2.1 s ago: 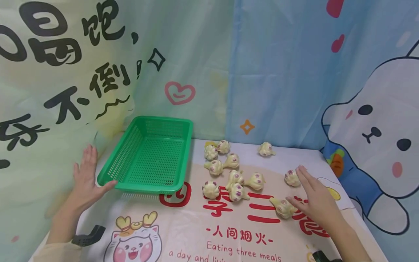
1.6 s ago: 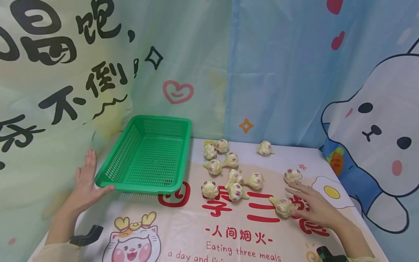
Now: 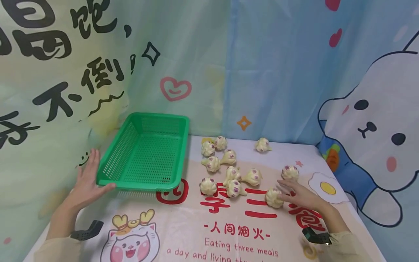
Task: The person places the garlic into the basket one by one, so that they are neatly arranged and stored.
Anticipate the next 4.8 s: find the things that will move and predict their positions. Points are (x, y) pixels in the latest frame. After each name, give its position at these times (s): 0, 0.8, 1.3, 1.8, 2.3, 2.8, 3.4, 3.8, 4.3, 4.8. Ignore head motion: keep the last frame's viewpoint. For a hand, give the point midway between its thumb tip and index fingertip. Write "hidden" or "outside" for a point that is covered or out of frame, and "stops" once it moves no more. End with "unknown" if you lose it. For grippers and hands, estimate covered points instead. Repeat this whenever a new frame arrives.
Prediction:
white garlic bulb with purple streaks: (275, 198) (275, 198) (275, 199) (272, 194) (270, 189) (267, 186) (265, 182) (265, 179) (264, 179) (262, 176)
right hand: (281, 186) (275, 190) (276, 190) (274, 186) (272, 182) (269, 180) (269, 174) (269, 172) (268, 171) (265, 169)

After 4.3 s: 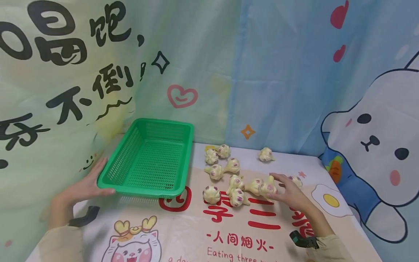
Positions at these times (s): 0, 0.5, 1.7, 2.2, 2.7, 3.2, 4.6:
white garlic bulb with purple streaks: (268, 189) (266, 186) (259, 180) (256, 175) (254, 174) (248, 173) (229, 166)
right hand: (271, 181) (269, 179) (262, 173) (259, 170) (257, 168) (251, 167) (233, 160)

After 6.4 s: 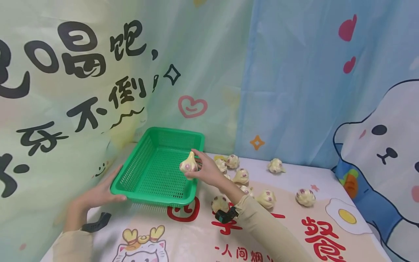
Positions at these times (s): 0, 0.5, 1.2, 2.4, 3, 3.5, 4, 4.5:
white garlic bulb with purple streaks: (189, 165) (175, 159) (170, 161) (172, 170) (171, 170) (174, 168) stops
right hand: (193, 159) (181, 154) (177, 155) (177, 164) (177, 170) (177, 159) (179, 150) (207, 145)

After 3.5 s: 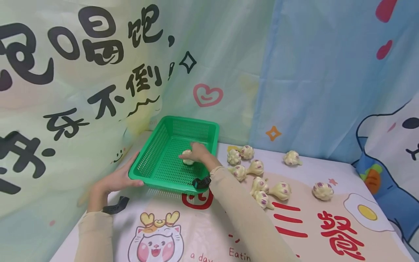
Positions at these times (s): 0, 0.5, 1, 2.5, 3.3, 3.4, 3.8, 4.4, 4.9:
right hand: (191, 149) (194, 139) (222, 135) (329, 175) (335, 184) (335, 184) (331, 183) (325, 184) (322, 185)

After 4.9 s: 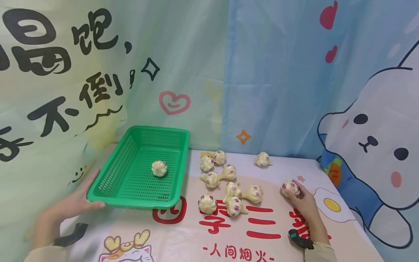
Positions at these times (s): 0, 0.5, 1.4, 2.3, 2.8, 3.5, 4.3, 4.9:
white garlic bulb with purple streaks: (289, 189) (289, 189) (280, 183) (282, 170) stops
right hand: (292, 183) (291, 183) (291, 182) (290, 175) (287, 167) (290, 172) stops

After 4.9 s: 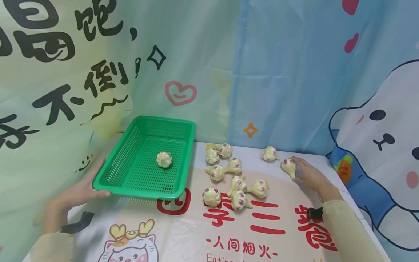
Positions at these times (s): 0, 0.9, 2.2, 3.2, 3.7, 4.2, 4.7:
white garlic bulb with purple streaks: (289, 166) (294, 167) (301, 169) (294, 168) (290, 167) (282, 164) (272, 162)
right hand: (295, 168) (297, 168) (304, 170) (298, 170) (293, 167) (285, 166) (275, 165)

